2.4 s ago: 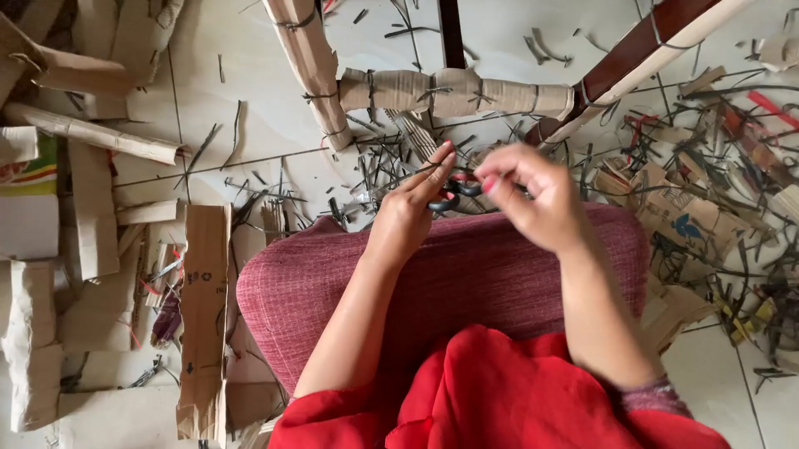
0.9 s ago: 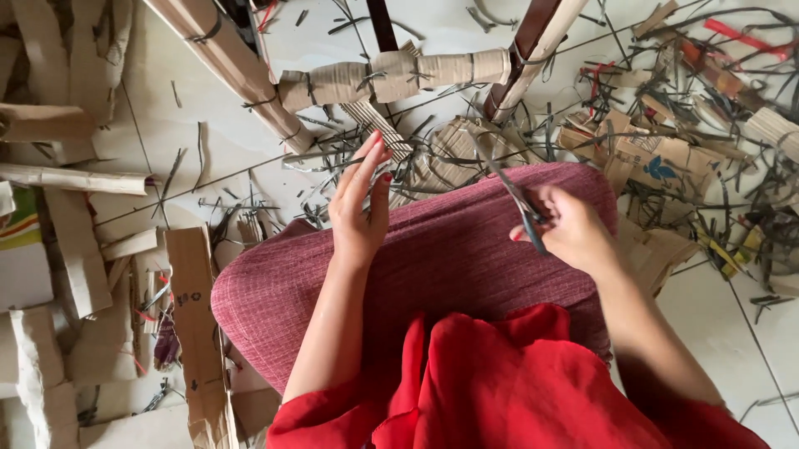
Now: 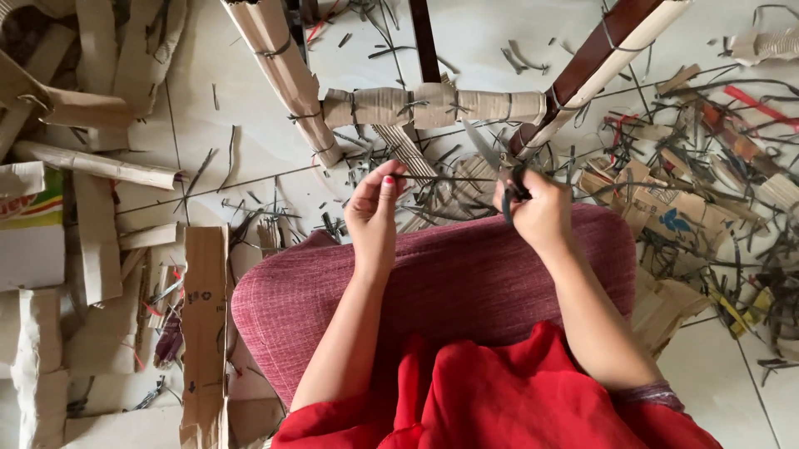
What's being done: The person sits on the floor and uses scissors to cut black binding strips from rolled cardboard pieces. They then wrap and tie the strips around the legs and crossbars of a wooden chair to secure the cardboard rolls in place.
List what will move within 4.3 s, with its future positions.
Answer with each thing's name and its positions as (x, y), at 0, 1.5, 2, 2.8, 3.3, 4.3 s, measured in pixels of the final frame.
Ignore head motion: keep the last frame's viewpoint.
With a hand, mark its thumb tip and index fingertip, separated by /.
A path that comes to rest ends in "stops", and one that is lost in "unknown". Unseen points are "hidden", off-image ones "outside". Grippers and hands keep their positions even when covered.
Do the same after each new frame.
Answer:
black-handled scissors: (506, 162) (516, 160) (511, 172) (494, 240) (496, 248) (405, 194)
black binding strip: (449, 178) (472, 211) (432, 178) (403, 176) (424, 185) (459, 177)
left hand: (389, 177)/(392, 160) (479, 223)/(472, 198) (433, 174)/(446, 184) (429, 173)/(434, 206) (422, 183)/(432, 209) (432, 177)/(439, 196)
right hand: (499, 182)/(501, 187) (481, 200)/(485, 198) (496, 223)/(504, 214) (515, 284)/(522, 289) (527, 291)/(541, 300) (462, 180)/(473, 170)

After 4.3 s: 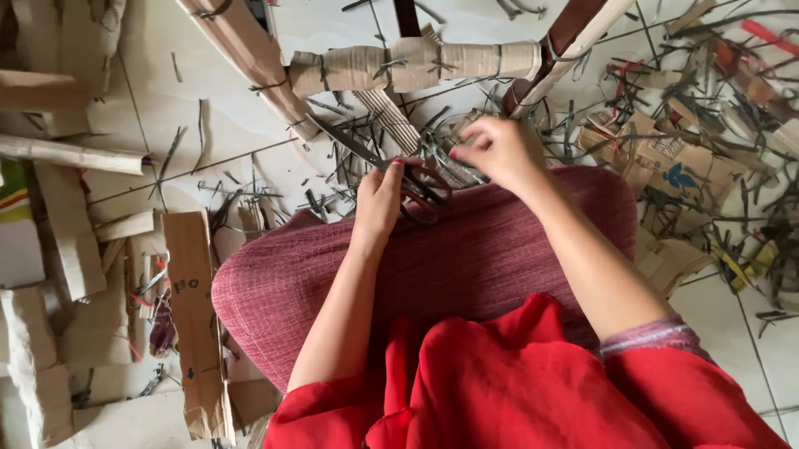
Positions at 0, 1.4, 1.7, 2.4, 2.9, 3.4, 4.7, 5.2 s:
black-handled scissors: (387, 168) (393, 181) (394, 172) (415, 140) (458, 128) (449, 162) (432, 154) (432, 154)
black binding strip: hidden hidden outside (430, 149) (438, 160) (424, 161) (459, 139) (421, 178)
left hand: (415, 148)/(425, 168) (423, 187)/(439, 192) (426, 179)/(442, 178) (426, 138)/(421, 154) (401, 149)/(422, 118) (415, 175)/(420, 173) (422, 166)/(424, 173) (410, 177)/(414, 184)
right hand: (450, 148)/(463, 135) outside outside (423, 167)/(437, 137) (460, 157)/(468, 139) (450, 179)/(463, 170) (516, 98)/(514, 101) (430, 185)/(427, 182)

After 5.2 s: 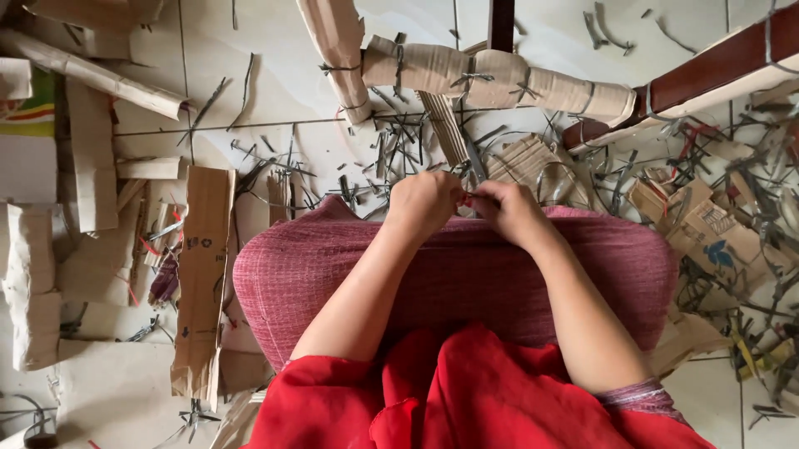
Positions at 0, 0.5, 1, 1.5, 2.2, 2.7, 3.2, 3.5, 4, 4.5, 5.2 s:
black binding strip: (466, 196) (486, 176) (493, 177) hidden hidden hidden hidden hidden hidden hidden hidden
short gray-black binding strip: hidden hidden hidden hidden hidden (424, 179) (434, 185) (426, 170) (473, 168) (486, 156) hidden
left hand: (455, 193)/(456, 201) (467, 188)/(471, 180) (489, 183)/(488, 173) (479, 231)/(478, 228) (473, 254)/(461, 262) (467, 255)/(457, 260) (473, 275)/(476, 293) (478, 273)/(477, 286) (475, 268)/(470, 281) (490, 206)/(493, 190) (464, 229)/(456, 241)
right hand: (472, 205)/(470, 201) (500, 177)/(495, 177) (483, 189)/(482, 180) (601, 201)/(601, 196) (474, 162)/(473, 159) (431, 186)/(430, 176) (443, 195)/(445, 182) (438, 173)/(439, 174) (494, 178)/(494, 177) (521, 168)/(519, 173) (446, 127)/(456, 123)

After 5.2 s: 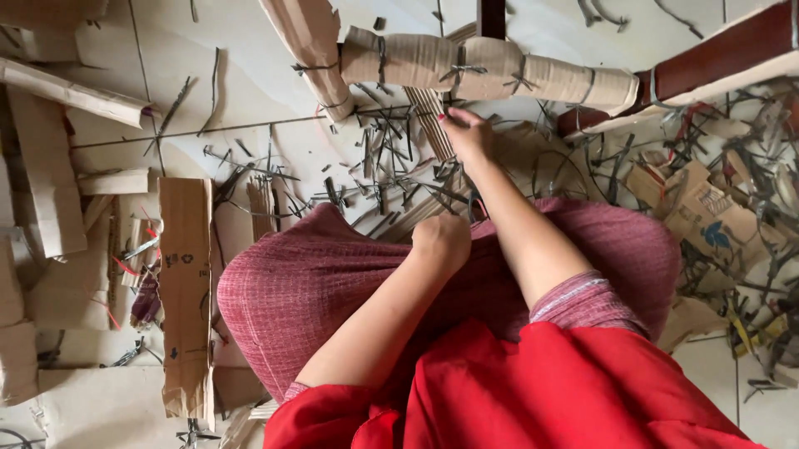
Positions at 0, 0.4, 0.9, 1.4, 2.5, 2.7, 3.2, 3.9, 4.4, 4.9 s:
narrow corrugated cardboard piece: (431, 122) (419, 141) stops
black binding strip: hidden hidden (489, 172) (473, 170) (499, 172) (494, 163) (504, 186) (508, 191) (471, 195) (499, 185)
left hand: (463, 228)/(455, 240) (461, 228)/(450, 235) (467, 175)/(457, 205) (454, 134)/(475, 158) (493, 181)/(497, 171) (489, 178)/(489, 178) (507, 189)/(504, 194) (513, 189)/(509, 193) (465, 203)/(465, 204) (488, 193)/(493, 180)
right hand: (439, 120)/(450, 114) (446, 153)/(452, 150) (493, 176)/(495, 177) (481, 190)/(483, 176) (496, 168)/(503, 161) (497, 165)/(504, 161) (505, 207)/(510, 206) (511, 195)/(508, 193) (488, 206)/(493, 211) (507, 181)/(506, 184)

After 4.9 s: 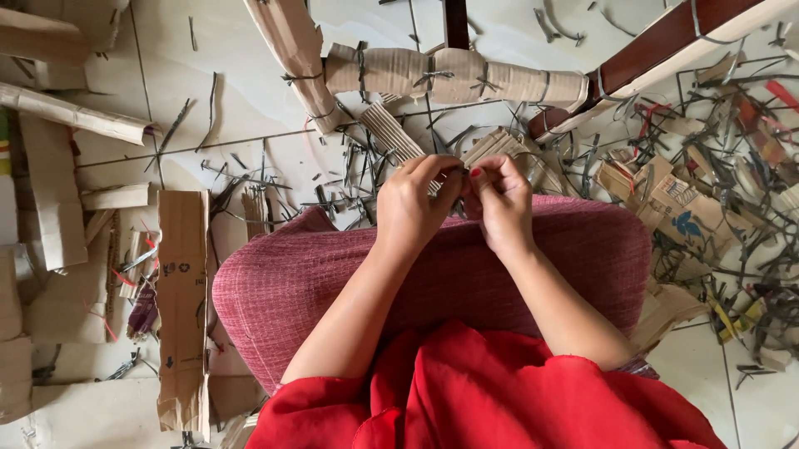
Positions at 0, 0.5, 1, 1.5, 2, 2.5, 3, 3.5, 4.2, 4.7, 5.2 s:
black binding strip: (466, 171) (468, 167) (467, 170) (473, 172) (479, 173) (477, 173) (467, 173) (454, 164) (452, 174) (456, 170) (444, 178)
left hand: (455, 177)/(458, 164) (462, 177)/(465, 166) (466, 176)/(470, 164) (466, 176)/(478, 163) (472, 175)/(477, 163) (469, 176)/(475, 168) (465, 171)/(464, 167) (451, 142)/(447, 143) (459, 173)/(461, 172) (461, 168)/(466, 168) (446, 180)/(456, 181)
right hand: (474, 169)/(473, 171) (473, 165)/(470, 172) (470, 171)/(471, 166) (474, 171)/(476, 174) (484, 170)/(480, 179) (475, 174)/(479, 185) (466, 173)/(468, 182) (457, 185)/(455, 185) (444, 180)/(448, 181) stops

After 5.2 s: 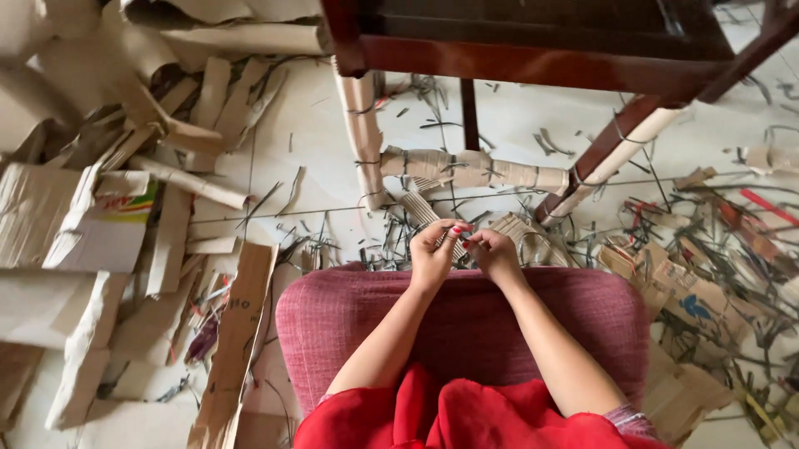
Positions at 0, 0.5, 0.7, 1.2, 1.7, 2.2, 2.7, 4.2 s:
black-handled scissors: (470, 236) (470, 236) (470, 236) (478, 252) (502, 265) (437, 247) (367, 296) (564, 66)
black binding strip: (462, 233) (455, 247) hidden hidden hidden (412, 307) (375, 310) (357, 107)
left hand: (461, 225)/(469, 226) (459, 248)/(456, 251) (460, 294)/(460, 295) (465, 306)/(456, 311) (451, 302)/(443, 302) (389, 300)/(402, 292) (360, 282)/(364, 270) (359, 117)/(333, 92)
right hand: (467, 244)/(465, 243) (479, 233)/(478, 224) (502, 243)/(500, 235) (482, 284)/(496, 269) (518, 271)/(517, 267) (469, 277)/(472, 256) (391, 299)/(387, 281) (619, 78)/(609, 53)

